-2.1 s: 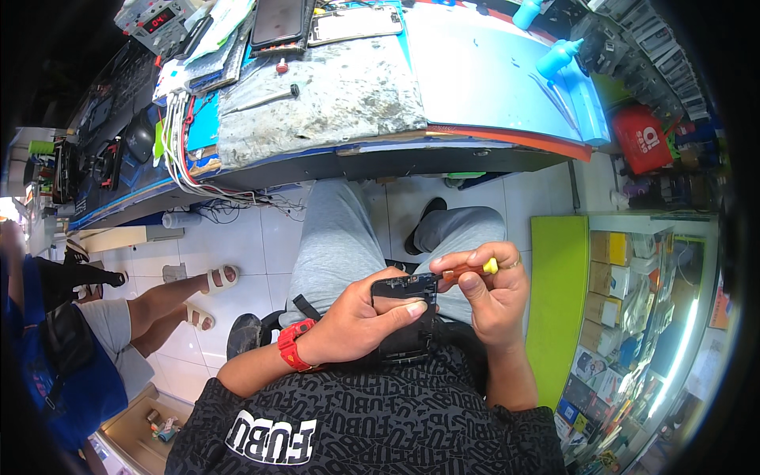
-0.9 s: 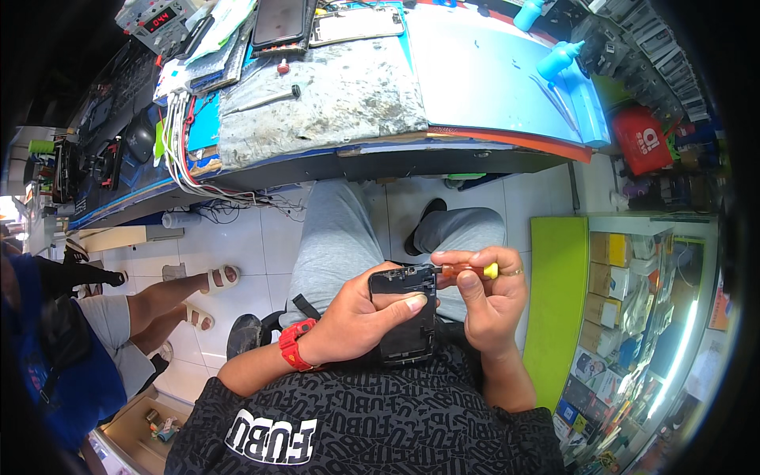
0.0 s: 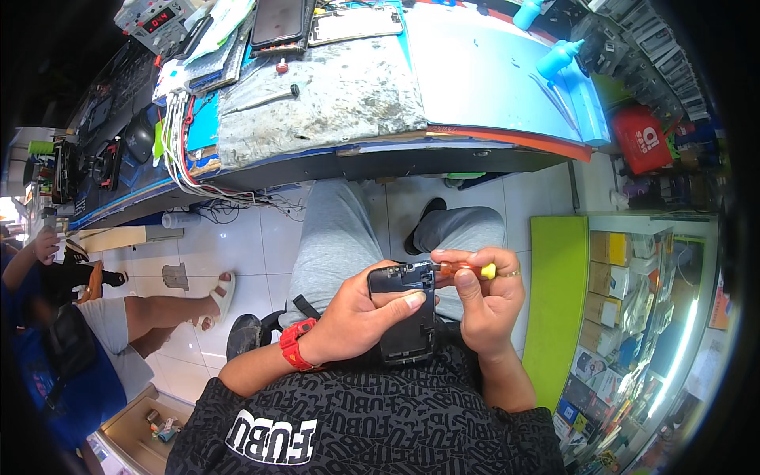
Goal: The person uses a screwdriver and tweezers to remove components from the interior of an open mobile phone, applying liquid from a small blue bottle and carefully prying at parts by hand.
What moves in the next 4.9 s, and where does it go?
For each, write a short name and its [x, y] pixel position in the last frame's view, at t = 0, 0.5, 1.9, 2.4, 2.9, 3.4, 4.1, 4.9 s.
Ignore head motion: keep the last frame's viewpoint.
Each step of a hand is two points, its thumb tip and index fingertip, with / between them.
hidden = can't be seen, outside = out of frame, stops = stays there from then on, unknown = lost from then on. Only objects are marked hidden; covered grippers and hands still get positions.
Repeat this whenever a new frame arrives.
left hand: [417, 301]/[421, 281] [416, 298]/[420, 283] [408, 299]/[407, 260] [410, 299]/[412, 264] [411, 301]/[412, 264] [410, 304]/[412, 269] [411, 306]/[416, 273] [412, 310]/[417, 278]
right hand: [462, 273]/[471, 258] [460, 278]/[470, 261] [457, 278]/[469, 262] [457, 279]/[469, 263] [461, 278]/[472, 262] [460, 280]/[470, 263] [460, 284]/[467, 266] [456, 288]/[465, 270]

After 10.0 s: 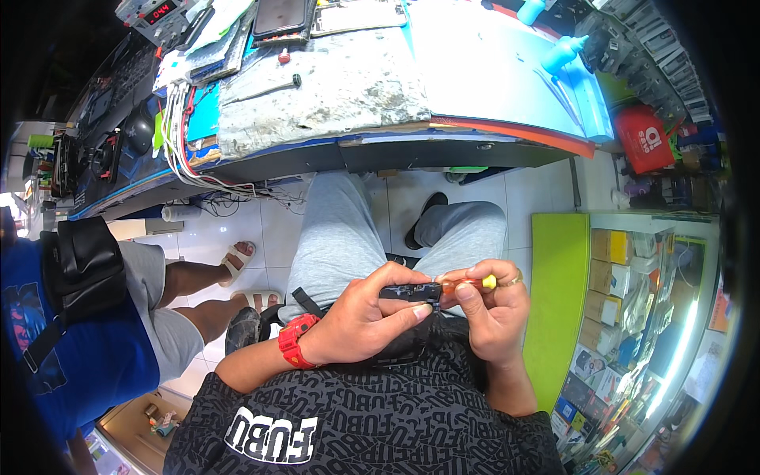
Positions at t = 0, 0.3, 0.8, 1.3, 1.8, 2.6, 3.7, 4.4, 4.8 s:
right hand: [463, 287]/[470, 272] [460, 287]/[468, 272] [459, 291]/[466, 276] [461, 292]/[472, 274] [457, 295]/[465, 279] [457, 294]/[464, 278] [455, 295]/[464, 284] stops

